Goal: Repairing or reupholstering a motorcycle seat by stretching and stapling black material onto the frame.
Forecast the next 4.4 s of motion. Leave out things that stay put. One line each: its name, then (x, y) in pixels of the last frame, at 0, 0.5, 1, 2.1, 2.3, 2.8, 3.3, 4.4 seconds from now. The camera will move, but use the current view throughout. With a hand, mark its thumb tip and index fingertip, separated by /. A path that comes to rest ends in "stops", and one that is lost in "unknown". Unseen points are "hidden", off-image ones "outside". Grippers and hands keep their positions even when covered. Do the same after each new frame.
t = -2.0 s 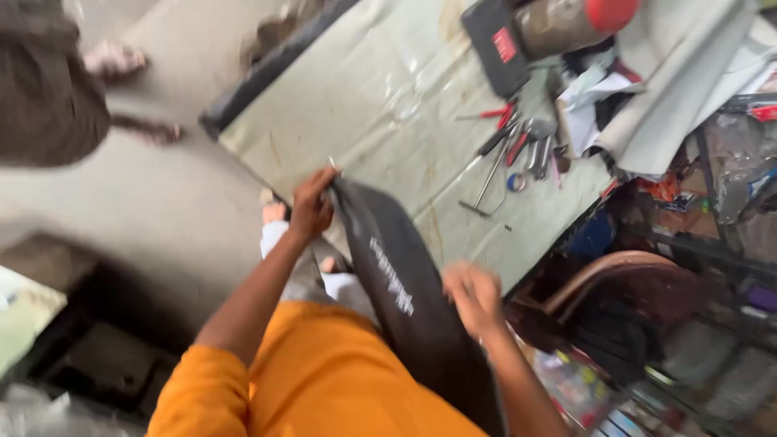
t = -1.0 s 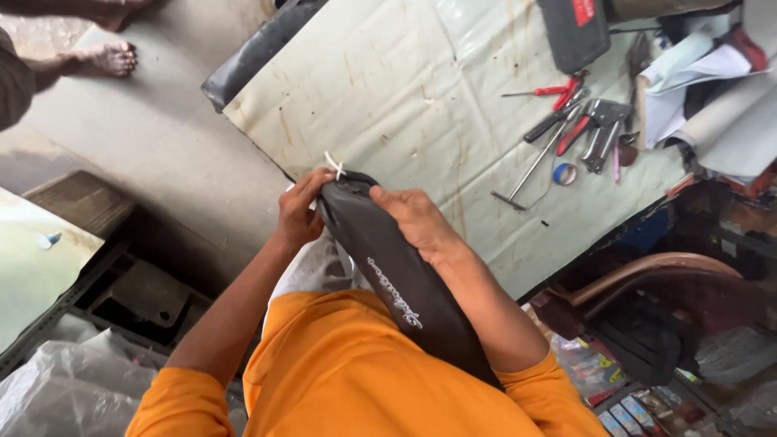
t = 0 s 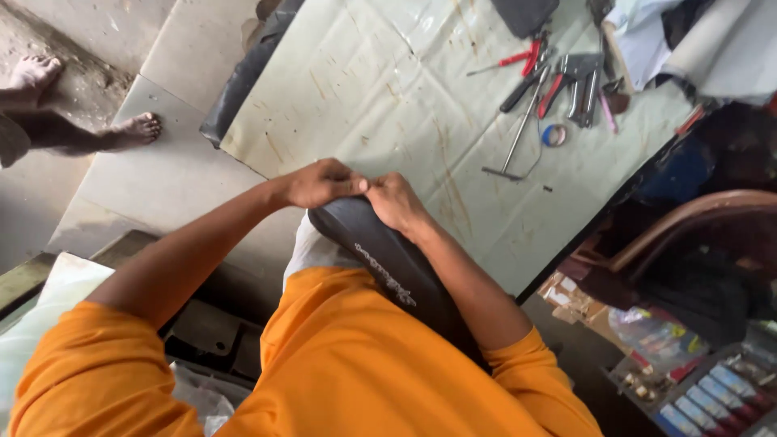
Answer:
motorcycle seat with black cover: (413, 289) (413, 282) (414, 278) (415, 266) (421, 266) (425, 263) (423, 255) (429, 272)
left hand: (366, 187)/(364, 196) (376, 186)/(331, 197) (369, 189)/(340, 195) (354, 166)/(334, 142) (357, 232)/(345, 180) (370, 224)/(346, 175) (370, 220)/(348, 166) (376, 213)/(343, 166)
right hand: (356, 177)/(367, 204) (359, 184)/(364, 202) (357, 180)/(372, 200) (360, 154)/(371, 169) (356, 151)/(375, 176) (348, 173)/(363, 182) (341, 141)/(354, 163) (367, 137)/(387, 149)

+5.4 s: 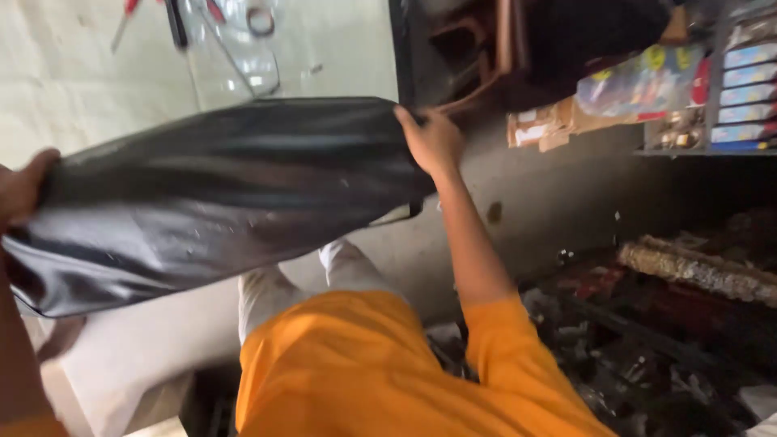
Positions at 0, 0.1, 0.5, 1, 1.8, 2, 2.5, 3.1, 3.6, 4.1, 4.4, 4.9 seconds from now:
motorcycle seat with black cover: (218, 200) (231, 197) (236, 149) (260, 156) (265, 222) (256, 235) (270, 229) (257, 254) (260, 242) (233, 238) (220, 243) (218, 235)
right hand: (396, 111)/(416, 116) (387, 81)/(404, 95) (407, 90)/(416, 73) (397, 71)/(409, 69) (402, 137)/(392, 122) (402, 121)/(391, 133) (380, 125)/(400, 147) (355, 157)/(366, 159) (358, 158)/(382, 167) (304, 212)/(296, 187) (296, 198)/(305, 189) (291, 157)/(307, 153)

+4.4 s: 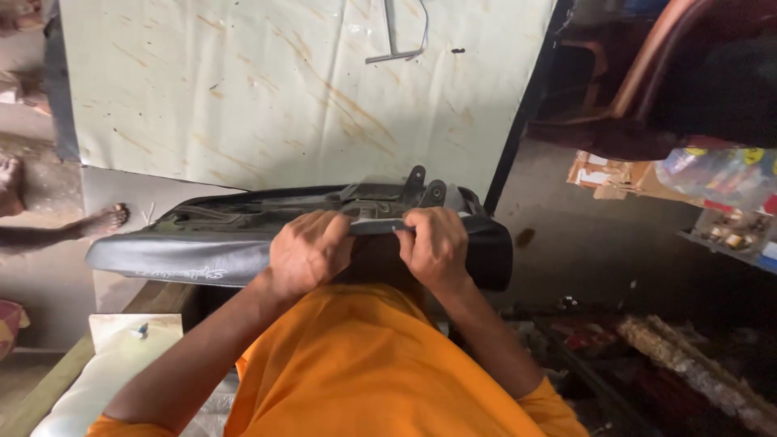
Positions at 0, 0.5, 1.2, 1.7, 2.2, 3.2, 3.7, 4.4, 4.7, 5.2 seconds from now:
motorcycle seat with black cover: (303, 240) (298, 220) (281, 222) (323, 203) (404, 157) (343, 252) (325, 252) (254, 254) (252, 248) (272, 265)
left hand: (352, 234)/(346, 222) (401, 197)/(386, 160) (404, 250)/(386, 164) (339, 196)/(313, 138) (261, 102)/(316, 86) (221, 253)/(187, 250) (143, 275)/(172, 262) (101, 273)/(150, 247) (102, 271)/(148, 245) (245, 259)/(217, 215)
right hand: (393, 224)/(408, 221) (395, 166)/(411, 166) (449, 185)/(473, 173) (391, 230)/(381, 215) (529, 317)/(549, 222) (310, 213)/(324, 171) (308, 227)/(334, 212) (295, 201)/(332, 201) (292, 233)/(326, 218) (304, 257)/(325, 222)

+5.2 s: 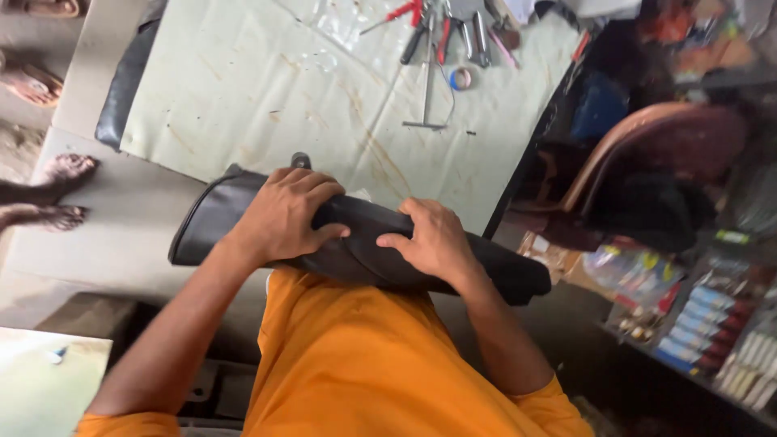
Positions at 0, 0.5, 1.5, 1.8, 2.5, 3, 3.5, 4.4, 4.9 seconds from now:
motorcycle seat with black cover: (358, 240) (386, 230) (390, 231) (390, 189) (436, 248) (425, 259) (467, 253) (488, 253) (439, 257)
left hand: (344, 228)/(334, 185) (360, 196)/(351, 183) (423, 269)/(422, 194) (405, 177)/(387, 116) (510, 249)/(509, 237) (506, 240)/(504, 231) (528, 244)/(524, 233) (531, 251)/(534, 241) (509, 231)/(533, 216)
right hand: (380, 242)/(406, 216) (399, 211)/(422, 213) (526, 239)/(516, 239) (521, 248)/(502, 247) (526, 265)/(532, 263) (519, 253)/(534, 255) (529, 255)/(543, 259) (533, 259)/(530, 262) (514, 239)/(515, 237)

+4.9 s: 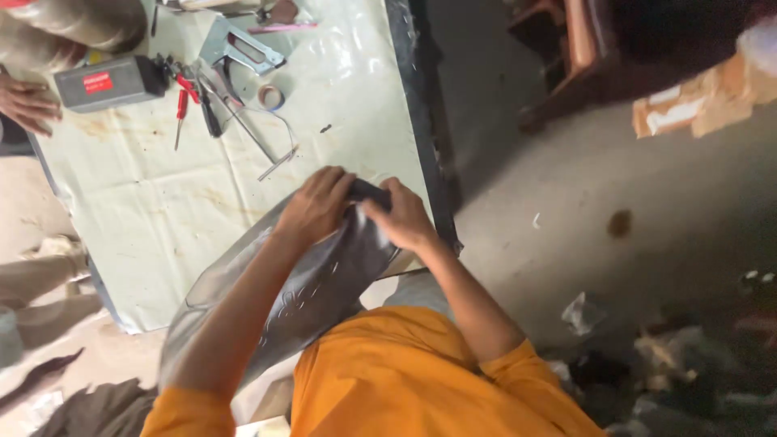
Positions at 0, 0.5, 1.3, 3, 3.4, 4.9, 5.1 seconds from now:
motorcycle seat with black cover: (279, 291) (269, 298) (285, 253) (319, 244) (312, 274) (412, 282) (459, 262)
left hand: (349, 203)/(349, 174) (353, 194)/(353, 175) (412, 196)/(424, 178) (454, 182)/(466, 156) (462, 198)/(468, 176) (513, 256)/(523, 244) (511, 247)/(523, 236)
right hand: (367, 202)/(384, 191) (365, 158)/(373, 180) (447, 174)/(435, 178) (442, 199)/(444, 206) (438, 232)/(437, 243) (459, 248)/(459, 242) (522, 240)/(502, 222)

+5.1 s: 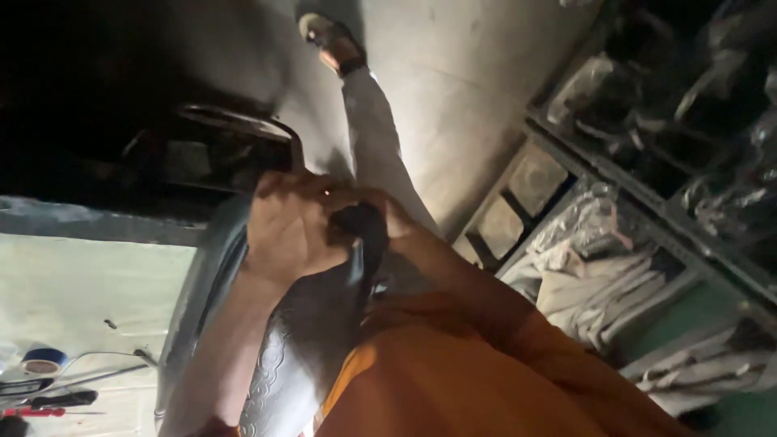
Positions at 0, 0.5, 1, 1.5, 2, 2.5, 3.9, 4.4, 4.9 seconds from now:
motorcycle seat with black cover: (261, 364) (249, 360) (268, 353) (264, 334) (263, 357) (263, 349) outside outside outside
left hand: (347, 237)/(354, 204) (361, 235)/(371, 209) (358, 235)/(367, 192) (324, 211)/(354, 179) (322, 252)/(330, 233) (360, 247)/(354, 215) outside outside unknown
right hand: (353, 216)/(318, 200) (334, 191)/(323, 193) (322, 191)/(314, 193) (304, 205)/(297, 211) (321, 213)/(318, 217) (318, 212)/(315, 211) outside outside outside

